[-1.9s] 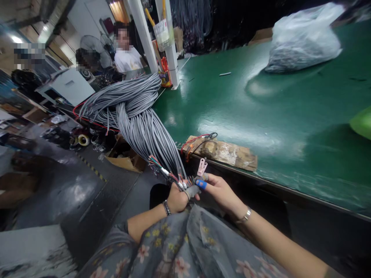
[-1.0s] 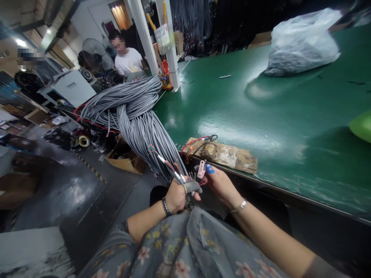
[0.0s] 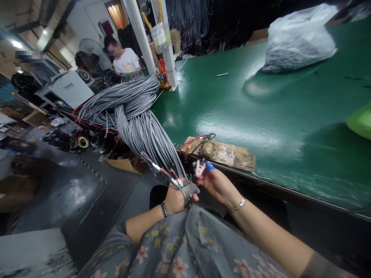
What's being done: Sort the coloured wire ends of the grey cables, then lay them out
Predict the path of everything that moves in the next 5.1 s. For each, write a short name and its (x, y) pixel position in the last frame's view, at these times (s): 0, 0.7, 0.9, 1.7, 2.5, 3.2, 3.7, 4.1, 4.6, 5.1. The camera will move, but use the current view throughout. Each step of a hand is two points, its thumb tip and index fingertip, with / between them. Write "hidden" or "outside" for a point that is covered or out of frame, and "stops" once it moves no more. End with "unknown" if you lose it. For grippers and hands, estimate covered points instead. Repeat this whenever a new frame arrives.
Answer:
grey cable ends with coloured wires: (173, 181) (174, 179) (173, 180) (172, 184) (172, 182) (171, 184) (169, 190) (163, 184) (175, 190) (175, 213)
left hand: (196, 184)/(196, 189) (196, 181)/(196, 188) (196, 182)/(196, 188) (197, 187)/(196, 184) (198, 189)/(196, 185) (196, 190)/(196, 186) (192, 195)/(191, 184) (184, 194)/(185, 185) (198, 204)/(199, 191) (197, 215)/(200, 190)
right hand: (208, 162)/(198, 169) (203, 161)/(195, 166) (205, 160)/(197, 166) (200, 179)/(199, 185) (205, 163)/(195, 172) (211, 166)/(198, 173) (215, 184)/(206, 185) (184, 202)/(182, 196) (199, 201)/(197, 200) (194, 215)/(191, 212)

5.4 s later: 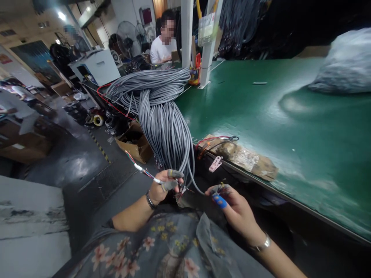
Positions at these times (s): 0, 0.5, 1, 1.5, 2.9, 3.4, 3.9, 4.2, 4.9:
grey cable ends with coloured wires: (160, 182) (182, 186) (187, 178) (190, 176) (180, 171) (180, 168) (183, 172) (181, 168) (180, 168)
left hand: (178, 182)/(183, 176) (204, 191)/(206, 178) (211, 195)/(200, 196) (211, 195)/(203, 195) (204, 176)/(200, 184) (204, 178)/(198, 183) (207, 187)/(198, 191) (204, 178)/(197, 187) (203, 179)/(196, 188)
right hand: (213, 196)/(208, 194) (203, 190)/(201, 191) (204, 183)/(201, 185) (203, 181)/(203, 183) (204, 182)/(204, 187) (208, 180)/(206, 186) (201, 178)/(202, 182) stops

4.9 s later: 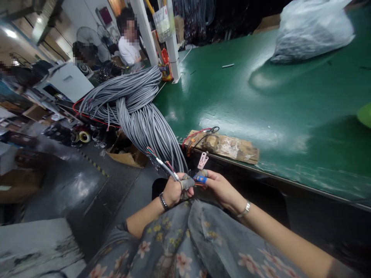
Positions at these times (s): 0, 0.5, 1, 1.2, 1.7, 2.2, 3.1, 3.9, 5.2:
grey cable ends with coloured wires: (172, 174) (176, 175) (175, 173) (177, 170) (181, 168) (177, 171) (182, 168) (186, 178) (175, 174)
left hand: (195, 179)/(192, 188) (200, 186)/(193, 194) (200, 184)/(194, 191) (202, 179)/(197, 185) (207, 175)/(200, 183) (203, 177)/(197, 186) (208, 174)/(203, 182) (212, 189)/(203, 195) (198, 178)/(197, 185)
right hand: (195, 178)/(198, 181) (196, 178)/(196, 179) (207, 162)/(203, 169) (206, 157)/(200, 167) (207, 153)/(200, 163) (208, 152)/(199, 162) (205, 151)/(198, 159) (200, 179)/(203, 183) (201, 178)/(204, 183)

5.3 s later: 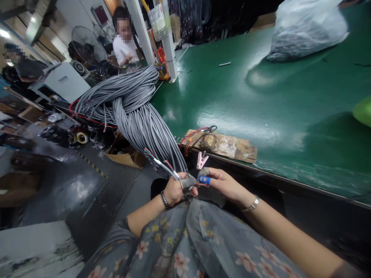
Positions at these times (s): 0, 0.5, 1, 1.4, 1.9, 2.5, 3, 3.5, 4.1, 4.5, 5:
left hand: (196, 178)/(194, 187) (199, 179)/(196, 188) (198, 179)/(196, 187) (198, 175)/(195, 182) (201, 173)/(197, 180) (199, 175)/(196, 182) (200, 171)/(196, 179) (199, 172)/(197, 179) (197, 174)/(195, 181) (196, 169)/(194, 176) (199, 172)/(197, 180)
right hand: (199, 178)/(202, 183) (203, 172)/(200, 177) (196, 177)/(200, 181) (208, 157)/(202, 166) (206, 150)/(195, 160) (205, 154)/(198, 160) (205, 151)/(193, 160) (204, 153)/(194, 159) stops

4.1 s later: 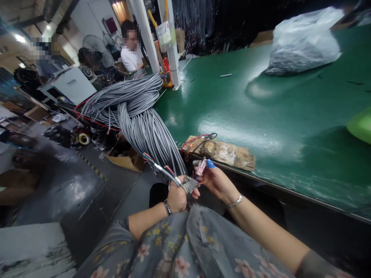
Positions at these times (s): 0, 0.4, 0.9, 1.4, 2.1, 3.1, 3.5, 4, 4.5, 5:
left hand: (197, 179)/(194, 186) (196, 174)/(194, 182) (199, 177)/(196, 185) (197, 181)/(195, 189) (203, 186)/(200, 193) (192, 180)/(193, 186) (191, 178)/(190, 185) (199, 181)/(198, 188) (201, 182)/(199, 189) (201, 185)/(199, 192)
right hand: (206, 160)/(196, 166) (206, 161)/(198, 166) (206, 160)/(196, 165) (205, 173)/(200, 180) (202, 181)/(201, 184) (193, 178)/(196, 182) (194, 180)/(196, 183) (204, 163)/(198, 171) (203, 160)/(195, 165) (207, 160)/(197, 168)

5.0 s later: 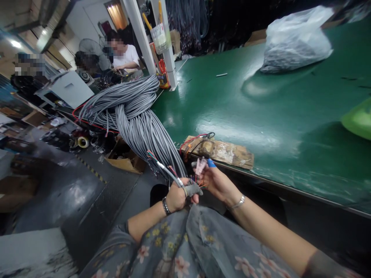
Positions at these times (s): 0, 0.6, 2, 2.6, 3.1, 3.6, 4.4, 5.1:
left hand: (200, 185)/(200, 192) (201, 179)/(198, 187) (199, 181)/(197, 189) (197, 175)/(197, 183) stops

